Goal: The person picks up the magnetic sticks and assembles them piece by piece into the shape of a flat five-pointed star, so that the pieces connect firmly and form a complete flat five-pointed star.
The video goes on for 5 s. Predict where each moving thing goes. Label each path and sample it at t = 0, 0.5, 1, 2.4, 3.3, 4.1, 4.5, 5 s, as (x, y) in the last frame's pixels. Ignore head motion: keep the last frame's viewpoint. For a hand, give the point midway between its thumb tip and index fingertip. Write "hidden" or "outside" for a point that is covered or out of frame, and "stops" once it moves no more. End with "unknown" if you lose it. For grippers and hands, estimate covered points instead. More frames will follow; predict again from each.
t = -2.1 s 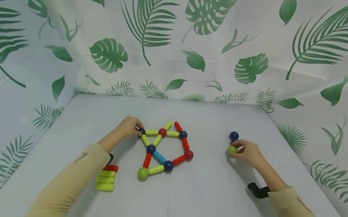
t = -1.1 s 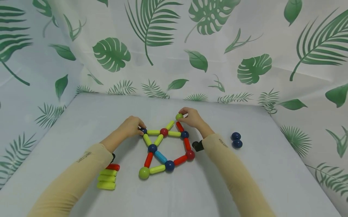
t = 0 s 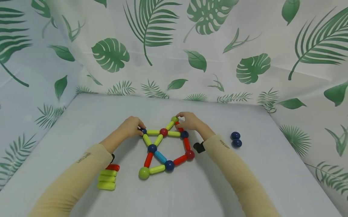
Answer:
green magnetic ball: (175, 120) (175, 119) (165, 118) (143, 131) stops
red magnetic stick: (113, 168) (113, 168) (113, 168) (113, 168) (113, 168) (113, 168) (113, 167) (123, 150)
left hand: (150, 131) (150, 131) (148, 141) (156, 171) (154, 171) (121, 162) (117, 167) (126, 151)
right hand: (183, 121) (194, 151) (198, 143) (188, 129) (188, 130) (195, 139) (199, 150) (198, 150)

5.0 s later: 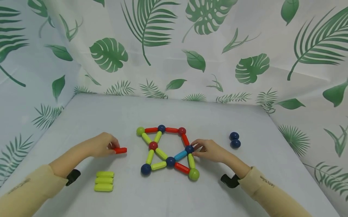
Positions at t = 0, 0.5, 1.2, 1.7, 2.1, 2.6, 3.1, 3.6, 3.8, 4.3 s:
green magnetic ball: (140, 131) (140, 131) (140, 131) (140, 131) (140, 132) (140, 133) (133, 143) (134, 157) (136, 163) (143, 171)
red magnetic stick: (121, 151) (156, 121) (167, 121) (167, 123) (167, 123) (166, 123) (155, 124) (145, 130) (143, 133) (142, 139)
left hand: (124, 152) (158, 123) (170, 124) (169, 124) (156, 129) (146, 131) (139, 142) (139, 158) (141, 163) (148, 172)
right hand: (197, 150) (197, 150) (196, 150) (195, 151) (199, 161) (199, 172) (203, 160) (203, 145) (203, 142) (203, 136)

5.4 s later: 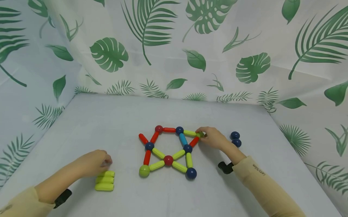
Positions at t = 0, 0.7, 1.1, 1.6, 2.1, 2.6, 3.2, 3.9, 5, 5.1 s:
green magnetic ball: (144, 171) (144, 171) (144, 171) (144, 171) (144, 171) (144, 171) (145, 170) (140, 163) (141, 132) (141, 132)
red magnetic stick: (143, 139) (143, 139) (143, 139) (143, 139) (143, 139) (143, 139) (143, 139) (148, 134) (167, 123) (167, 123)
yellow-green magnetic stick: (106, 174) (107, 174) (114, 159) (141, 129) (150, 130) (150, 130) (149, 130) (155, 127) (177, 123) (178, 123)
left hand: (117, 167) (113, 174) (120, 160) (146, 130) (155, 130) (157, 132) (152, 170) (148, 165) (147, 131) (147, 131)
right hand: (204, 136) (201, 155) (199, 169) (198, 171) (198, 171) (200, 160) (204, 134) (209, 143) (201, 171) (201, 172)

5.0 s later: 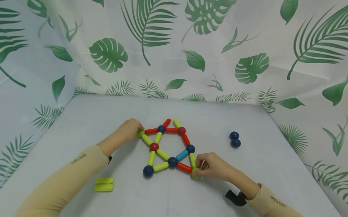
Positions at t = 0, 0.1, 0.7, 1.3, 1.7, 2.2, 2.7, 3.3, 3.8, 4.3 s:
dark blue magnetic ball: (235, 143) (235, 143) (235, 143) (235, 143) (235, 144) (219, 139) (184, 118) (172, 116) stops
right hand: (201, 171) (200, 172) (203, 167) (245, 141) (242, 142) (226, 138) (192, 117) (179, 115) (180, 118) (194, 135)

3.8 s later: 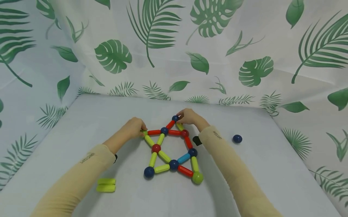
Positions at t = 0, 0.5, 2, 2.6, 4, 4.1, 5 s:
green magnetic ball: (145, 133) (145, 134) (141, 147) (148, 165) (148, 168) stops
red magnetic stick: (170, 125) (170, 125) (155, 125) (148, 135) stops
yellow-green magnetic stick: (180, 127) (180, 127) (164, 122) (154, 128) stops
yellow-green magnetic stick: (107, 181) (107, 181) (107, 181) hidden (108, 181) (108, 181) (157, 126)
dark blue magnetic ball: (176, 119) (176, 119) (155, 117) (143, 128) stops
left hand: (152, 133) (152, 133) (147, 149) (154, 169) (113, 181) (113, 181) (160, 127)
right hand: (183, 119) (197, 138) (209, 151) (207, 137) stops

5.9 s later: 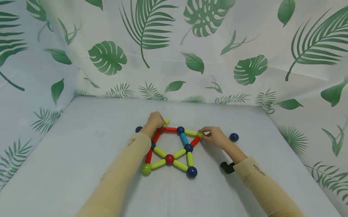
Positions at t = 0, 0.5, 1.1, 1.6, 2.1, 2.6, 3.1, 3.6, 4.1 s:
green magnetic ball: (146, 169) (146, 169) (146, 169) (146, 169) (148, 174) (165, 183) (184, 183) (187, 182) (190, 181)
red magnetic stick: (145, 138) (145, 138) (145, 138) (145, 138) (142, 142) (140, 157) (149, 171) (152, 172) (154, 172)
yellow-green magnetic stick: (150, 130) (150, 130) (150, 130) (150, 130) (147, 133) (138, 146) (142, 160) (144, 162) (146, 162)
yellow-green magnetic stick: (166, 122) (166, 122) (166, 123) (166, 123) (162, 124) (147, 130) (141, 142) (142, 143) (143, 143)
dark blue magnetic ball: (139, 130) (139, 130) (139, 130) (140, 130) (136, 134) (128, 154) (136, 173) (139, 175) (141, 175)
left hand: (170, 124) (170, 123) (167, 123) (146, 128) (143, 134) (136, 153) (142, 173) (145, 175) (146, 174)
right hand: (206, 135) (205, 135) (205, 135) (202, 148) (196, 166) (200, 153) (201, 144) (202, 143) (203, 142)

